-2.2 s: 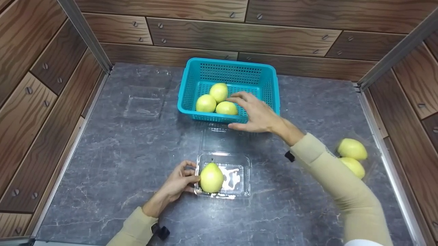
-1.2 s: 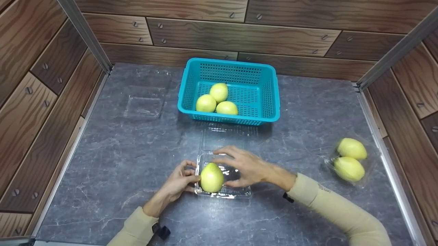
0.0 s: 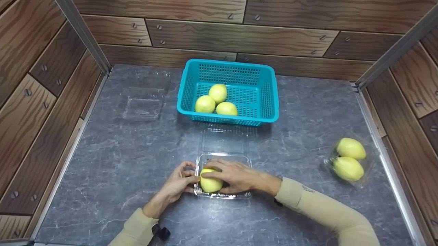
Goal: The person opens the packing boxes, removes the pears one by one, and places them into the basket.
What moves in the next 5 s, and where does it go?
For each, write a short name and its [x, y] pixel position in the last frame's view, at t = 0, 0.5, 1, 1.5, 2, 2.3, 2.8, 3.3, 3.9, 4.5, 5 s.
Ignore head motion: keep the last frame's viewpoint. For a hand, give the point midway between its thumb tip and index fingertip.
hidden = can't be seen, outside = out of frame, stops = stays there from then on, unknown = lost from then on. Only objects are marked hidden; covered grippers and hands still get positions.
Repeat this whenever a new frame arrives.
yellow pear: [211, 180] [212, 180] [213, 179] [219, 169] [224, 154] [227, 139] [235, 114] [239, 101] [243, 103] [237, 105] [236, 106]
right hand: [216, 186] [217, 185] [220, 184] [226, 175] [231, 162] [233, 147] [239, 121] [243, 107] [246, 108] [240, 110] [239, 111]

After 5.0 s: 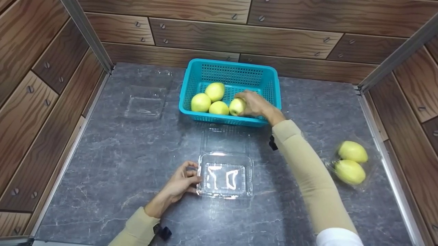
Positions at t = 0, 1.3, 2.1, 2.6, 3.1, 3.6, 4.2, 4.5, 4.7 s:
open clear plastic clamshell box: [226, 167] [226, 167] [226, 167] [226, 167] [226, 167] [227, 174] [222, 176] [218, 175] [214, 175]
left hand: [208, 176] [208, 176] [207, 176] [207, 176] [206, 176] [207, 176] [201, 176] [196, 176] [192, 176]
right hand: [241, 111] [246, 107] [256, 128] [260, 143] [258, 156] [254, 166] [248, 168] [244, 169] [240, 169]

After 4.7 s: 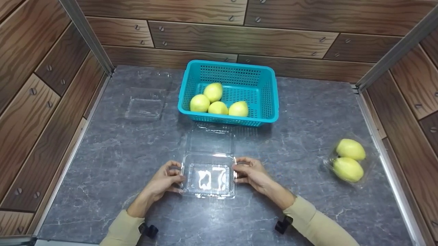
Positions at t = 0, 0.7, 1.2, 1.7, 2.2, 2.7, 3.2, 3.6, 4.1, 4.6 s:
open clear plastic clamshell box: [209, 167] [195, 167] [183, 166] [169, 165] [159, 164] [150, 163] [144, 161] [142, 160] [139, 160] [139, 165]
left hand: [192, 175] [178, 174] [166, 174] [154, 174] [144, 174] [136, 174] [129, 174] [125, 174] [122, 175] [119, 168]
right hand: [239, 168] [225, 167] [213, 167] [201, 166] [191, 164] [182, 163] [175, 163] [171, 163] [169, 164] [175, 162]

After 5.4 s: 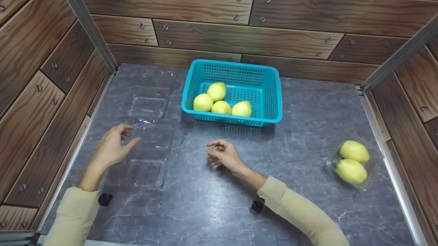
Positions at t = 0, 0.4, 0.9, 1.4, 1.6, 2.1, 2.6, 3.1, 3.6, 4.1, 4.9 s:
left hand: [146, 137] [174, 132] [196, 125] [209, 121] [210, 118] stops
right hand: [213, 151] [232, 149] [254, 152] [276, 153] [285, 154] [302, 157] [319, 159] [338, 162] [344, 166] [344, 167] [339, 168]

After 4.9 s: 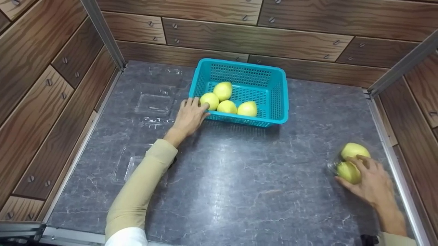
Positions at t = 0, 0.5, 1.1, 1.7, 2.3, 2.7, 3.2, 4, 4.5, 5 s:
closed clear plastic box with two pears: [352, 163] [345, 162] [336, 160] [324, 158] [313, 157] [305, 157] [296, 158] [280, 159] [272, 159] [267, 160]
right hand: [344, 171] [338, 170] [329, 169] [320, 167] [309, 168] [302, 168] [292, 169] [277, 173] [268, 173] [263, 174]

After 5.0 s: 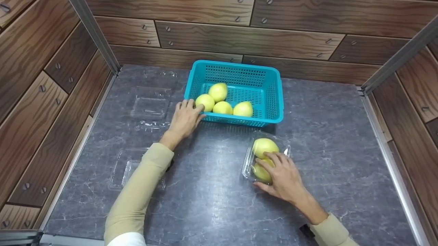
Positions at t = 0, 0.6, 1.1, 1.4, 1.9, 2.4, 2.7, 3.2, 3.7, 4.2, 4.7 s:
left hand: [211, 116] [211, 116] [212, 116] [220, 121] [239, 137] [255, 159] [261, 169] [267, 175] [264, 177] [261, 176] [256, 175]
right hand: [260, 174] [257, 174] [263, 171] [270, 164] [275, 159] [273, 155] [273, 155] [272, 156] [273, 157] [275, 160] [276, 164]

